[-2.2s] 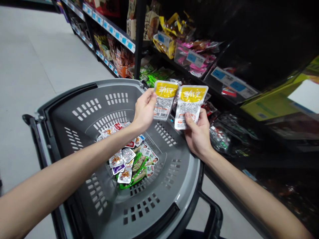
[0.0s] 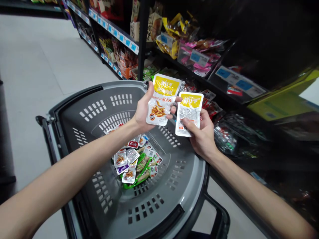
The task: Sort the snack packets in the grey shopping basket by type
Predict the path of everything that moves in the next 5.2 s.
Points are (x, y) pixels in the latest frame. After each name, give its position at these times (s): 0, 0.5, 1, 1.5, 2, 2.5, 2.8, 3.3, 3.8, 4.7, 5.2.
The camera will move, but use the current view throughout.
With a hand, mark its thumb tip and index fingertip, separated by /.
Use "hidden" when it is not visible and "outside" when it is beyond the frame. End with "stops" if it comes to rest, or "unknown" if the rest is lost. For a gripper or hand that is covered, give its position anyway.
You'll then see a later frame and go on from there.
yellow and white snack packet: (163, 100) (164, 101) (170, 106) (171, 106) (167, 105) (168, 106) (165, 107) (168, 107) (175, 105) (179, 106) (175, 101)
yellow and white snack packet: (189, 114) (185, 115) (180, 127) (195, 112) (194, 112) (195, 112) (189, 114) (182, 112) (180, 120) (179, 109) (177, 102)
left hand: (155, 79)/(176, 92) (157, 80)/(177, 90) (162, 84)/(190, 102) (163, 84)/(189, 97) (162, 85)/(182, 93) (161, 86)/(181, 96) (167, 86)/(183, 97) (188, 108)/(185, 110) (188, 104)/(180, 99) (189, 106)/(186, 95) (175, 113)/(174, 105)
right hand: (184, 120)/(192, 111) (187, 118)/(189, 109) (185, 117)/(186, 117) (207, 107)/(188, 106) (209, 106)/(190, 104) (208, 106)/(191, 104) (203, 107)/(189, 105) (176, 125)/(176, 114) (174, 125)/(176, 115) (175, 116)/(177, 112) (178, 109)/(178, 98)

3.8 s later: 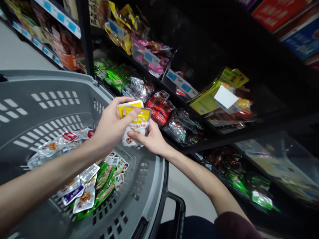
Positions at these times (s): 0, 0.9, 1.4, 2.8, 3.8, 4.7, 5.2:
yellow and white snack packet: (128, 109) (133, 110) (129, 104) outside hidden hidden hidden
yellow and white snack packet: (136, 126) (133, 113) (131, 106) outside hidden hidden hidden
left hand: (141, 109)/(134, 102) (142, 111)/(139, 98) (130, 117)/(128, 108) (105, 120)/(103, 124) (96, 137)/(98, 136) unknown
right hand: (129, 133)/(133, 120) (131, 122)/(133, 117) (132, 114)/(132, 101) outside (124, 124)/(118, 118) (125, 123)/(115, 120) (125, 122)/(115, 116)

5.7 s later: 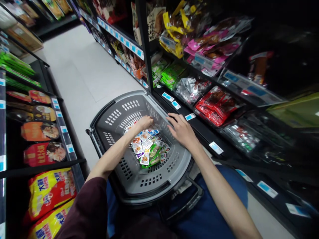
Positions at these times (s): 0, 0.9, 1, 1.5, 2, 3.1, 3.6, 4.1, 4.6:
red and white snack packet: hidden (151, 124) (152, 123) (145, 110) (136, 110) hidden (160, 111) (148, 108) (149, 108)
red and white snack packet: hidden (154, 127) (155, 127) (158, 118) (161, 114) (158, 140) (165, 128) (164, 123) (173, 112)
right hand: (170, 125)/(164, 118) (159, 143)/(158, 125) (160, 144)/(158, 124) (167, 125)/(166, 128) (168, 124)/(166, 123) (160, 131)/(158, 132) (170, 119)/(170, 120) (169, 121)/(172, 116) (173, 122)/(185, 122)

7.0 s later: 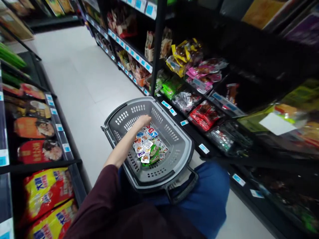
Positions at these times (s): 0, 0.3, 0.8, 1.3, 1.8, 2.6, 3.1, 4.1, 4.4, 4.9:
red and white snack packet: hidden hidden hidden hidden (158, 125) (160, 120) (161, 120) (145, 122) (145, 122) (160, 125)
red and white snack packet: hidden hidden hidden hidden (163, 125) (174, 122) (174, 122) (171, 124) stops
left hand: (148, 123)/(150, 124) (146, 127)/(149, 124) (148, 128)/(151, 124) (151, 126)/(152, 125) (162, 131)/(165, 123) (161, 116)/(161, 113) (159, 114)/(162, 110) (148, 107)/(148, 113) (149, 109)/(149, 112) (159, 113)/(161, 115)

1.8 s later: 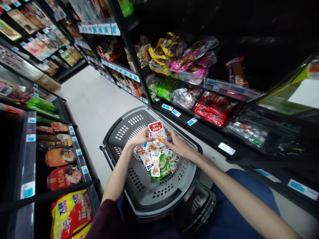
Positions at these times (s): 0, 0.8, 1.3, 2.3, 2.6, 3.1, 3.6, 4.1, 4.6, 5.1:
red and white snack packet: (153, 135) (154, 129) (155, 128) (137, 135) (138, 135) (155, 134) (160, 135) (162, 133) (160, 131) (154, 128)
red and white snack packet: (159, 133) (168, 128) (168, 127) (166, 131) (166, 131) (166, 131) (163, 136) (165, 131) (163, 130) (165, 127)
left hand: (158, 141)/(161, 131) (153, 125)/(154, 121) (151, 123)/(154, 118) (137, 119)/(138, 125) (138, 120)/(139, 124) (151, 121)/(153, 124) (154, 123)/(155, 126) (165, 133)/(163, 125) (165, 134)/(163, 127) (164, 133)/(159, 126)
right hand: (164, 141)/(165, 133) (170, 132)/(174, 125) (171, 132)/(174, 122) (169, 137)/(171, 125) (169, 137)/(171, 125) (169, 137)/(170, 125) (168, 139)/(166, 133) (168, 137)/(170, 126) (168, 136)/(169, 126) (168, 135)/(169, 135)

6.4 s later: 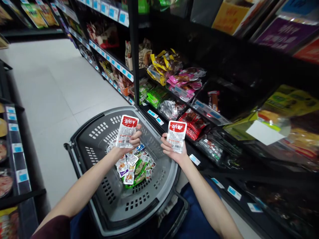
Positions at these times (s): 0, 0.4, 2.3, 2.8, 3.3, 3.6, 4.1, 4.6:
red and white snack packet: (127, 131) (143, 135) hidden (143, 138) (136, 123) (134, 128) (155, 139) (158, 143)
red and white snack packet: (176, 136) (170, 138) (152, 143) (150, 138) (146, 128) (145, 140) (164, 161) (169, 168)
left hand: (135, 128)/(136, 128) (144, 128)/(141, 128) unknown
right hand: (172, 135)/(165, 136) (166, 137)/(169, 140) (152, 139)/(151, 137) (147, 138)/(149, 135) (143, 130)/(146, 123) (143, 139)/(145, 131) (163, 153)/(164, 153) (168, 161)/(167, 161)

